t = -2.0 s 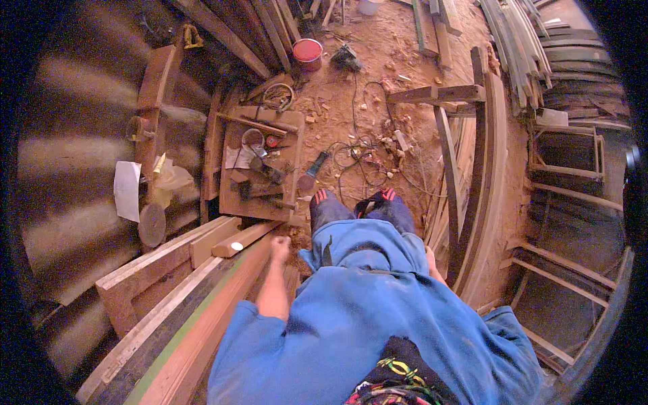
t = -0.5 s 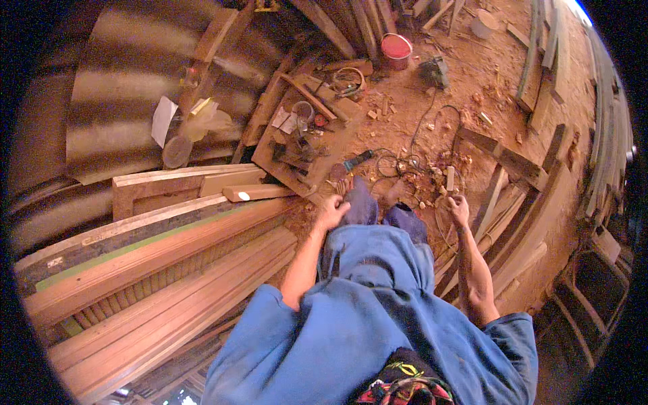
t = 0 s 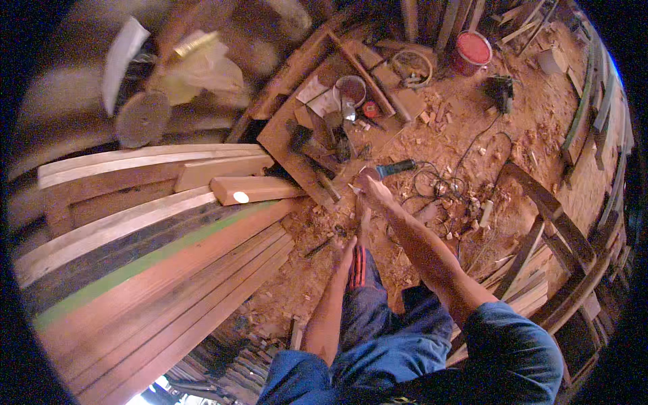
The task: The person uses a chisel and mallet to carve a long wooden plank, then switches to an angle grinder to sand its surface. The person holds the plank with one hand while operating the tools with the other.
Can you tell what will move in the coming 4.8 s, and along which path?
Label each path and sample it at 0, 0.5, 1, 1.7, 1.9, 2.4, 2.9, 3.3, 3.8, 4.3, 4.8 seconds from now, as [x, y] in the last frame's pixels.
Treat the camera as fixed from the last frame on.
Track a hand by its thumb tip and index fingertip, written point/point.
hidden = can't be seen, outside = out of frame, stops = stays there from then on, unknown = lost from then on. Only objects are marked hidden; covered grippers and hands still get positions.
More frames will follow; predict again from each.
square-headed mallet with wooden handle: [314, 150] [315, 153] [319, 204] [541, 296] [544, 321] [541, 341] [526, 255] [504, 156] [567, 146] [593, 131] [600, 117]
large chisel with flared handle end: [326, 185] [324, 187] [297, 210] hidden hidden hidden hidden hidden hidden [604, 317] [606, 313]
left hand: [356, 236]/[341, 230] [339, 194]/[333, 193] [307, 220]/[301, 221] unknown
right hand: [361, 190]/[364, 177] [333, 174]/[334, 160] [349, 242]/[352, 210] [528, 327]/[531, 304] [536, 340]/[534, 326] [547, 337]/[543, 338] [542, 257]/[542, 251] [527, 172]/[525, 162] [581, 164]/[580, 161] [603, 152]/[602, 148] [610, 139]/[608, 134]

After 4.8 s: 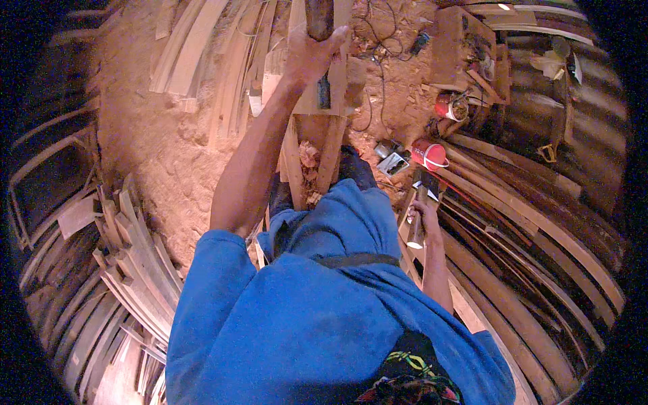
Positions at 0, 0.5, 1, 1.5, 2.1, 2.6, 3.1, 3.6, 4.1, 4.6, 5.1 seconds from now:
square-headed mallet with wooden handle: [420, 202] [439, 185] [562, 68] hidden hidden [587, 63] [515, 29] [482, 33] [461, 68] [470, 123] [463, 124]
large chisel with flared handle end: [321, 36] [329, 39] [335, 46] [337, 44] [336, 43] [334, 44] [334, 46] [330, 50] [307, 52] [316, 27] [324, 31]
left hand: [346, 31]/[337, 47] [357, 35]/[348, 50] [359, 48]/[348, 54] [363, 46]/[350, 52] [360, 48]/[350, 55] [358, 49]/[347, 60] [355, 51]/[343, 64] [354, 55]/[343, 62] [330, 57]/[317, 65] [340, 22]/[330, 35] [352, 29]/[341, 43]
right hand: [414, 201]/[413, 201] [430, 183]/[432, 182] [549, 39]/[554, 39] [501, 4]/outside [525, 18]/[530, 8] [496, 13]/[507, 9] outside outside [439, 80]/[441, 69] [454, 129]/[454, 121] [448, 133]/[448, 126]

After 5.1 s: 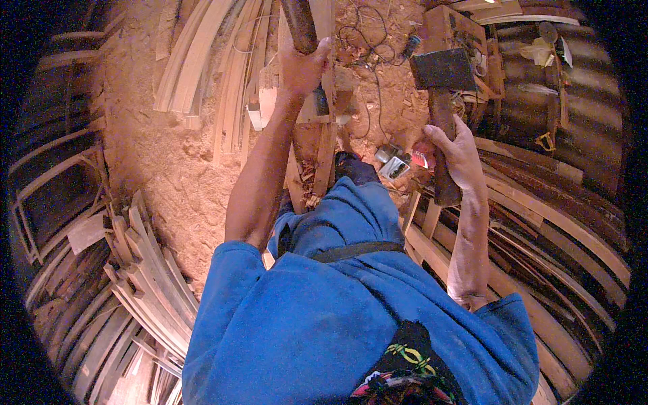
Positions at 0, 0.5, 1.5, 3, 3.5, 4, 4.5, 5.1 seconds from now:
square-headed mallet with wooden handle: [442, 116] [443, 119] [451, 101] hidden [494, 46] [437, 116] [438, 131] [433, 132]
large chisel with flared handle end: [306, 46] [310, 46] [321, 50] [322, 54] [321, 69] [282, 55] [299, 49] [302, 50]
left hand: [331, 41]/[322, 54] [333, 42]/[328, 57] [343, 48]/[336, 55] [343, 56]/[338, 61] [337, 68]/[329, 79] [306, 50]/[299, 59] [321, 44]/[316, 59] [321, 47]/[318, 58]
right hand: [428, 127]/[430, 120] [427, 129]/[429, 125] [436, 109]/[436, 105] [464, 78]/[463, 58] outside [420, 124]/[426, 107] [421, 138]/[428, 122] [418, 138]/[422, 130]

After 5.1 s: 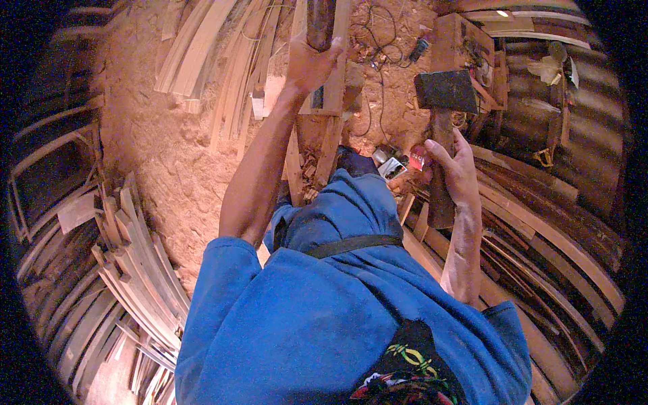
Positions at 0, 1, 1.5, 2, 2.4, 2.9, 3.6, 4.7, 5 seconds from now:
square-headed mallet with wooden handle: [442, 137] [577, 64] [456, 16] [422, 22] outside [386, 24] [435, 174] [445, 69] [447, 78]
large chisel with flared handle end: [320, 40] [325, 41] [326, 44] [328, 46] [327, 44] [326, 63] [318, 65] [341, 48] [319, 53]
left hand: [340, 40]/[335, 50] [345, 40]/[336, 53] [347, 45]/[336, 55] [348, 46]/[334, 57] [349, 48]/[335, 60] [342, 58]/[334, 58] [339, 62]/[333, 66] [358, 59]/[343, 50] [341, 52]/[332, 56]
right hand: [428, 141]/[431, 133] [492, 25]/[504, 4] outside outside unknown

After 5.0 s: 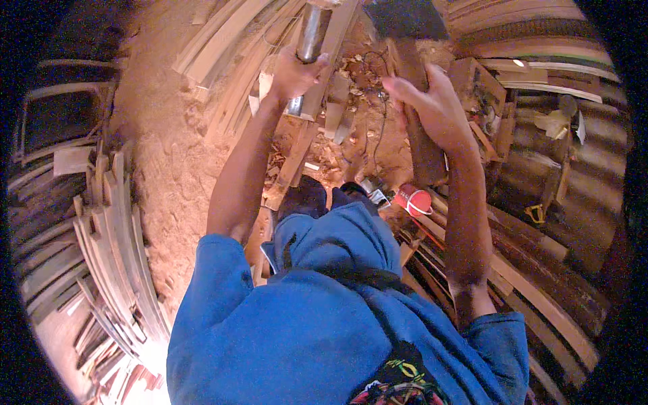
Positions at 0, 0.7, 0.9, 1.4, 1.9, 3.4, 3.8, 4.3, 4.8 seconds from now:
square-headed mallet with wooden handle: [413, 81] [395, 60] [455, 82] [464, 170] [474, 194] [493, 92] [491, 92] [488, 92] [491, 97]
large chisel with flared handle end: [307, 56] [292, 76] [292, 62] [503, 202] [492, 201] [498, 92] [488, 86] stops
left hand: [327, 58]/[319, 61] [315, 78]/[305, 78] [317, 63]/[309, 66] [485, 200]/[494, 195] [456, 176]/[465, 150] [300, 6]/outside outside outside [267, 3]/outside
right hand: [391, 87]/[393, 88] [386, 64]/[387, 59] [444, 85]/[444, 86] [473, 179]/[467, 184] [485, 193]/[477, 191] [495, 92]/[492, 97] [495, 87]/[492, 91] [494, 88]/[497, 93] [430, 86]/[432, 89]

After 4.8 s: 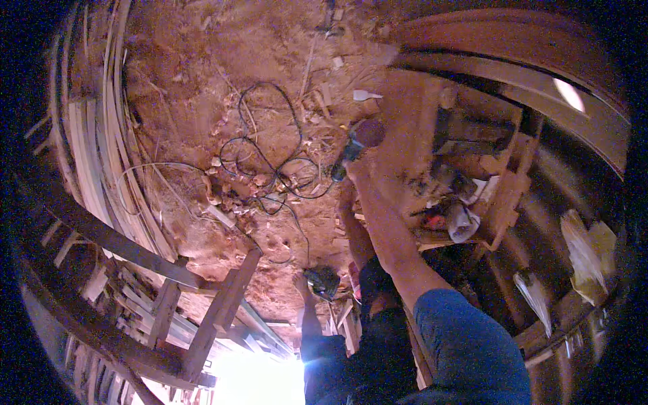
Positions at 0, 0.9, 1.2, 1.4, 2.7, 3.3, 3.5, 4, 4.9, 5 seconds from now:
blue angle grinder with sanding disc: [351, 152] [331, 288] outside hidden [169, 392] [126, 376] [92, 356] [108, 362] [182, 391] [182, 392]
left hand: [106, 339]/[95, 335] [112, 326]/[102, 337] [121, 369]/[105, 355] outside [214, 396]/[213, 379] [282, 338]/[291, 333] [262, 345]/[267, 338] [271, 354]/[276, 349] [293, 350]/[298, 344] [286, 353]/[291, 347]
right hand: [345, 154]/[354, 148] [340, 317]/[325, 286] outside unknown

